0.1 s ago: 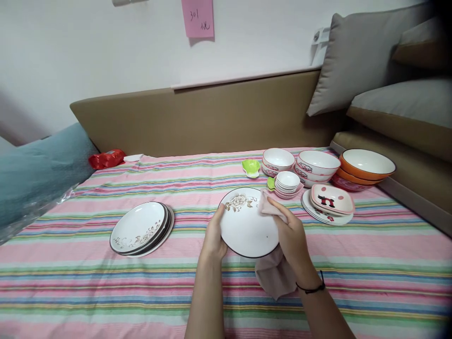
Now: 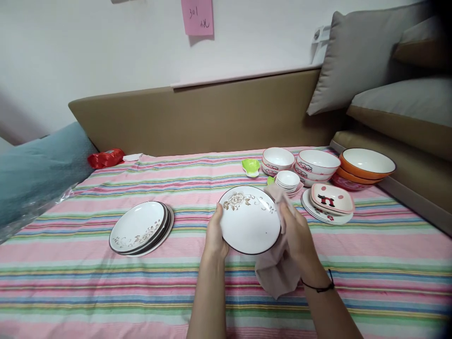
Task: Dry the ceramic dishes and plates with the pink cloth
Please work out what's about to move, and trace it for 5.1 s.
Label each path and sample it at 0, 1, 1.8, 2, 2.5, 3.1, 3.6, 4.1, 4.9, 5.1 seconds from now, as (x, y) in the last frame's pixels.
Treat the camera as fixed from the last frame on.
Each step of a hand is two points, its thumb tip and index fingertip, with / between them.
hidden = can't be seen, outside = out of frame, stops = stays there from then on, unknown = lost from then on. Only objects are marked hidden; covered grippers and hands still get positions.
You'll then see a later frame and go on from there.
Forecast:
white floral plate with dark rim: (249, 219) (239, 205) (238, 204) (236, 204) (233, 200) (241, 203) (254, 210) (258, 213) (249, 208) (247, 207)
pink cloth: (277, 254) (257, 222) (257, 228) (257, 224) (251, 226) (249, 224) (261, 237) (267, 244) (262, 238) (259, 238)
left hand: (223, 202)/(235, 201) (208, 203)/(221, 195) (210, 202)/(217, 194) (209, 203)/(217, 195) (206, 203)/(217, 193) (211, 201)/(223, 193) (227, 200)/(237, 195) (231, 202)/(240, 197) (218, 202)/(230, 195) (217, 202)/(228, 194)
right hand: (283, 203)/(277, 195) (240, 227)/(232, 215) (247, 224)/(237, 209) (241, 227)/(232, 211) (241, 229)/(232, 214) (249, 214)/(239, 206) (260, 205)/(276, 192) (264, 213)/(274, 199) (268, 206)/(282, 198) (264, 210)/(265, 214)

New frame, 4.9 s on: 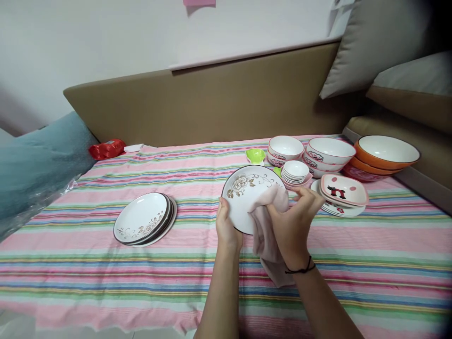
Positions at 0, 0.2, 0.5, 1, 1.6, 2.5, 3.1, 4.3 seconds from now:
white floral plate with dark rim: (254, 200) (252, 199) (253, 200) (234, 194) (247, 196) (236, 192) hidden (245, 192)
pink cloth: (267, 231) (264, 230) (267, 223) (261, 229) (266, 220) (259, 219) (262, 221) (268, 238)
left hand: (221, 194)/(234, 186) (220, 194)/(231, 185) (223, 195)/(233, 186) (206, 194)/(217, 184) (218, 193)/(230, 184) (204, 196)/(220, 186) unknown
right hand: (274, 198)/(290, 190) (270, 202)/(270, 207) (250, 206)/(246, 187) (246, 210)/(252, 189) (244, 205)/(251, 180) (235, 223)/(222, 208) (229, 229)/(216, 211) (266, 204)/(264, 191)

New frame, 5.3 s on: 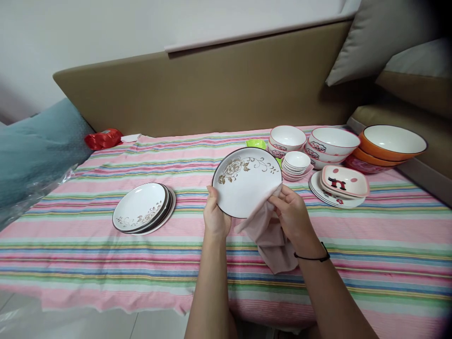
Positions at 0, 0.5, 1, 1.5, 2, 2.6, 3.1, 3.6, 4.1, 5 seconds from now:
white floral plate with dark rim: (247, 183) (247, 186) (247, 186) (252, 186) (247, 184) (230, 182) (236, 182) (229, 182) stops
pink cloth: (267, 230) (266, 230) (266, 232) (267, 232) (265, 223) (259, 210) (261, 209) (264, 208) (259, 206) (266, 209)
left hand: (208, 181)/(224, 172) (210, 182)/(229, 174) (209, 182)/(226, 173) (214, 181)/(230, 174) (209, 184)/(224, 172) (197, 185)/(213, 174) (203, 183)/(219, 173) (197, 184)/(213, 173) (194, 184)/(207, 171) (198, 183)/(211, 172)
right hand: (265, 196)/(264, 185) (265, 190)/(266, 192) (262, 194)/(265, 188) (266, 191)/(270, 189) (266, 188)/(271, 190) (236, 217)/(232, 194) (252, 213)/(245, 186) (252, 213)/(237, 191) (237, 225)/(230, 199) (235, 213)/(229, 188)

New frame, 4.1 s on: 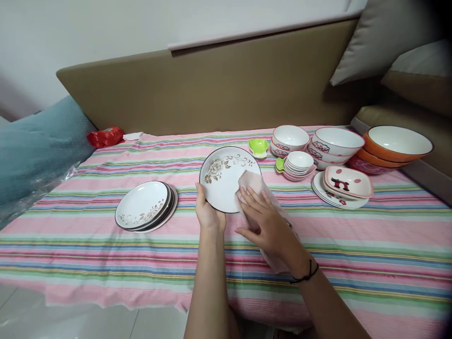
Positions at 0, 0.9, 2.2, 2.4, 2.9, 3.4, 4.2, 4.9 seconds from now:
white floral plate with dark rim: (231, 180) (234, 181) (242, 183) (236, 181) (235, 184) (238, 185) (245, 185) (246, 187)
pink cloth: (262, 205) (269, 208) (265, 212) (270, 212) (259, 227) (259, 225) (267, 211) (266, 212)
left hand: (198, 182)/(210, 169) (201, 181)/(214, 170) (209, 180)/(226, 175) (202, 181)/(218, 172) (202, 180)/(218, 173) (206, 179)/(221, 173) (213, 179)/(230, 172) (217, 179)/(234, 173)
right hand: (240, 224)/(233, 197) (238, 212)/(232, 187) (238, 220)/(220, 197) (245, 218)/(230, 194) (253, 213)/(233, 199) (249, 217)/(234, 193) (235, 215)/(226, 190) (240, 216)/(232, 193)

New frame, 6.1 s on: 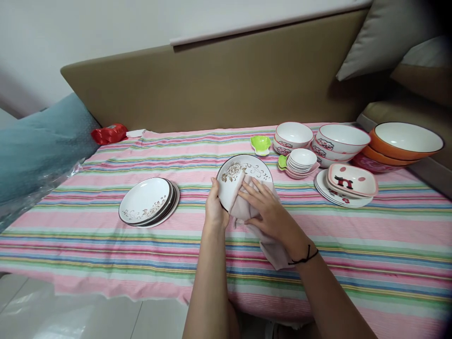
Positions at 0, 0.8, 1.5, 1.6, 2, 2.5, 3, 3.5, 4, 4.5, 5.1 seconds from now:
white floral plate with dark rim: (245, 186) (247, 185) (231, 180) (234, 180) (232, 179) (244, 189) (250, 193) (248, 183) (259, 189) (245, 181) (255, 187)
pink cloth: (254, 217) (269, 207) (269, 204) (269, 204) (267, 218) (273, 229) (271, 218) (267, 209) (273, 214) (263, 211) (270, 215)
left hand: (214, 175)/(231, 171) (215, 177)/(233, 172) (199, 180)/(215, 171) (200, 180)/(215, 170) (197, 174)/(213, 163) (211, 176)/(226, 168) (215, 175)/(230, 169) (214, 177)/(229, 171) (223, 178)/(239, 175) (214, 176)/(233, 171) (223, 179)/(243, 177)
right hand: (247, 215)/(236, 192) (244, 212)/(231, 189) (248, 208)/(238, 183) (246, 208)/(238, 181) (263, 208)/(252, 179) (263, 216)/(255, 183) (256, 226)/(244, 193) (247, 227)/(225, 198) (245, 223)/(226, 189) (238, 225)/(213, 201) (242, 226)/(223, 204)

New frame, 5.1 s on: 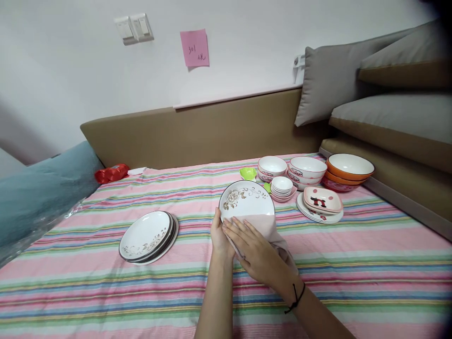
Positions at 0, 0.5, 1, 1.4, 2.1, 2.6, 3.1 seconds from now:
pink cloth: (261, 235) (265, 234) (268, 250) (266, 235) (264, 241) (264, 229) (266, 240)
left hand: (220, 207)/(236, 204) (214, 206)/(226, 199) (216, 206)/(228, 200) (219, 207)/(232, 201) (216, 206)/(227, 198) (222, 206)/(235, 201) (219, 205)/(232, 199)
right hand: (240, 249)/(222, 229) (249, 239)/(231, 221) (266, 232)/(253, 206) (246, 249)/(230, 222) (257, 235)/(249, 209) (239, 254)/(236, 218) (250, 242)/(250, 211)

